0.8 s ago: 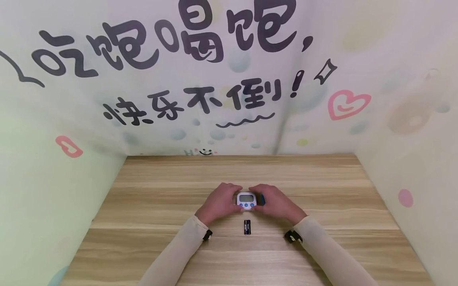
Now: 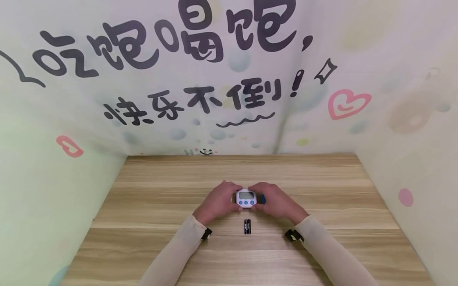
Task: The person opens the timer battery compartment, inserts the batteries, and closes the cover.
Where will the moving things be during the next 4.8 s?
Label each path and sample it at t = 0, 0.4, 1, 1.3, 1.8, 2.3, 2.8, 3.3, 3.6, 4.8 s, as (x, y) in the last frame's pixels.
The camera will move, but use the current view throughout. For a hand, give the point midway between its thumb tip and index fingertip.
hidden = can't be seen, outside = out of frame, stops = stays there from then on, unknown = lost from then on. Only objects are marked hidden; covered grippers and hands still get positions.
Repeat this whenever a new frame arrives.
white timer with blue buttons: (246, 199) (247, 198) (246, 202) (245, 206) (248, 208) (242, 206) (240, 204) (244, 205) (246, 206) (246, 210)
right hand: (250, 198) (250, 198) (250, 201) (250, 205) (254, 207) (249, 206) (243, 207) (244, 205) (244, 205) (248, 211)

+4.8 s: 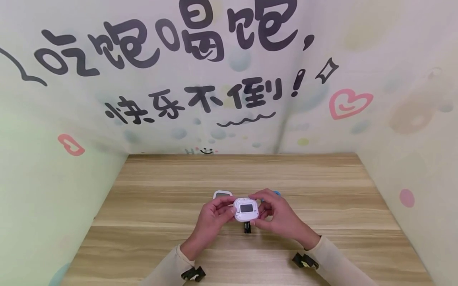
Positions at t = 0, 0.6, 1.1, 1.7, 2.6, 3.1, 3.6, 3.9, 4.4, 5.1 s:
white timer with blue buttons: (246, 210) (245, 206) (244, 213) (244, 213) (241, 210) (231, 209) (229, 209) (228, 209) (228, 210) (232, 209)
white battery cover: hidden hidden hidden hidden (254, 205) (262, 220) (264, 232) (263, 233) stops
left hand: (236, 204) (237, 206) (243, 212) (243, 208) (240, 205) (230, 204) (228, 204) (226, 204) (226, 204) (230, 204)
right hand: (248, 211) (250, 204) (251, 204) (245, 209) (248, 202) (258, 216) (262, 228) (261, 227) (250, 219) (246, 227)

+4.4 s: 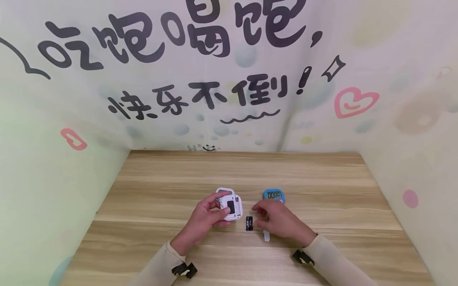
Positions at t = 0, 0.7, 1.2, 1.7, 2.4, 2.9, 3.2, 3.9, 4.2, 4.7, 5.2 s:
white timer with blue buttons: (231, 207) (235, 207) (235, 206) (235, 206) (238, 203) (238, 202) (239, 202) (241, 204) (240, 205) (242, 207) (244, 207)
black AAA battery: (251, 223) (251, 224) (253, 223) (255, 212) (251, 200) (247, 205) (246, 202) (247, 204) (247, 204) (249, 207) (252, 206)
left hand: (229, 202) (233, 202) (233, 201) (233, 200) (236, 198) (237, 197) (237, 197) (238, 198) (238, 199) (240, 200) (242, 201)
right hand: (253, 217) (249, 225) (252, 224) (251, 215) (250, 203) (245, 212) (244, 212) (244, 202) (243, 203) stops

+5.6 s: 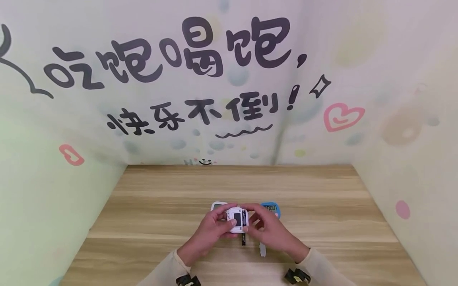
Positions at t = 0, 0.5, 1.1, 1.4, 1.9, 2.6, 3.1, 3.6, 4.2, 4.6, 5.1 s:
white timer with blue buttons: (238, 219) (230, 221) (227, 222) (227, 222) (230, 223) (233, 223) (233, 223) (236, 222) (237, 222) (238, 226) (239, 228)
white battery cover: (263, 249) (263, 249) (263, 249) (262, 245) (263, 243) (260, 241) (253, 231) (249, 224) (248, 223) (247, 226) (246, 228)
black AAA battery: (244, 218) (236, 220) (234, 221) (234, 222) (237, 222) (239, 222) (241, 222) (243, 222) (243, 222) hidden hidden
left hand: (236, 213) (228, 214) (226, 215) (225, 216) (229, 216) (232, 216) (232, 216) (235, 216) (235, 216) (237, 219) (237, 220)
right hand: (241, 217) (253, 221) (256, 239) (256, 245) (258, 246) (258, 243) (251, 228) (246, 220) (245, 219) (244, 221) (243, 227)

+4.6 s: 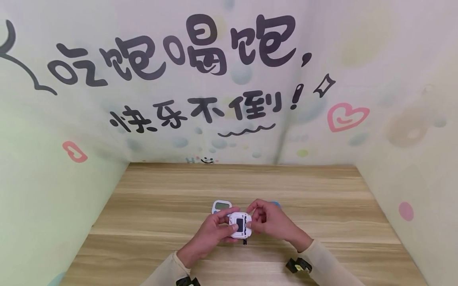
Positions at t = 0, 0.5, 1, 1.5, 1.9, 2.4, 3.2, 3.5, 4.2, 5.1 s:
white timer with blue buttons: (240, 225) (241, 227) (237, 221) (239, 219) (238, 219) (238, 212) (242, 214) (244, 213) stops
left hand: (238, 218) (239, 220) (236, 213) (236, 212) (234, 212) (232, 209) (237, 212) (240, 212) (245, 209) (244, 214)
right hand: (246, 220) (244, 226) (240, 217) (243, 213) (242, 214) (242, 213) (241, 213) (243, 213) (247, 208) (245, 212)

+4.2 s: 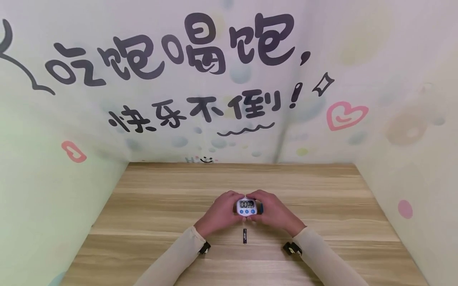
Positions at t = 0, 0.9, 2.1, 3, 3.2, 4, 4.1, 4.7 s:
white timer with blue buttons: hidden hidden (221, 209) (221, 209) (222, 209) (239, 211) (240, 211) (242, 213)
left hand: (245, 208) (244, 213) (218, 209) (217, 209) (218, 209) (234, 211) stops
right hand: (246, 207) (245, 211) (227, 206) (224, 209) (225, 208) (242, 209) (242, 210) (245, 212)

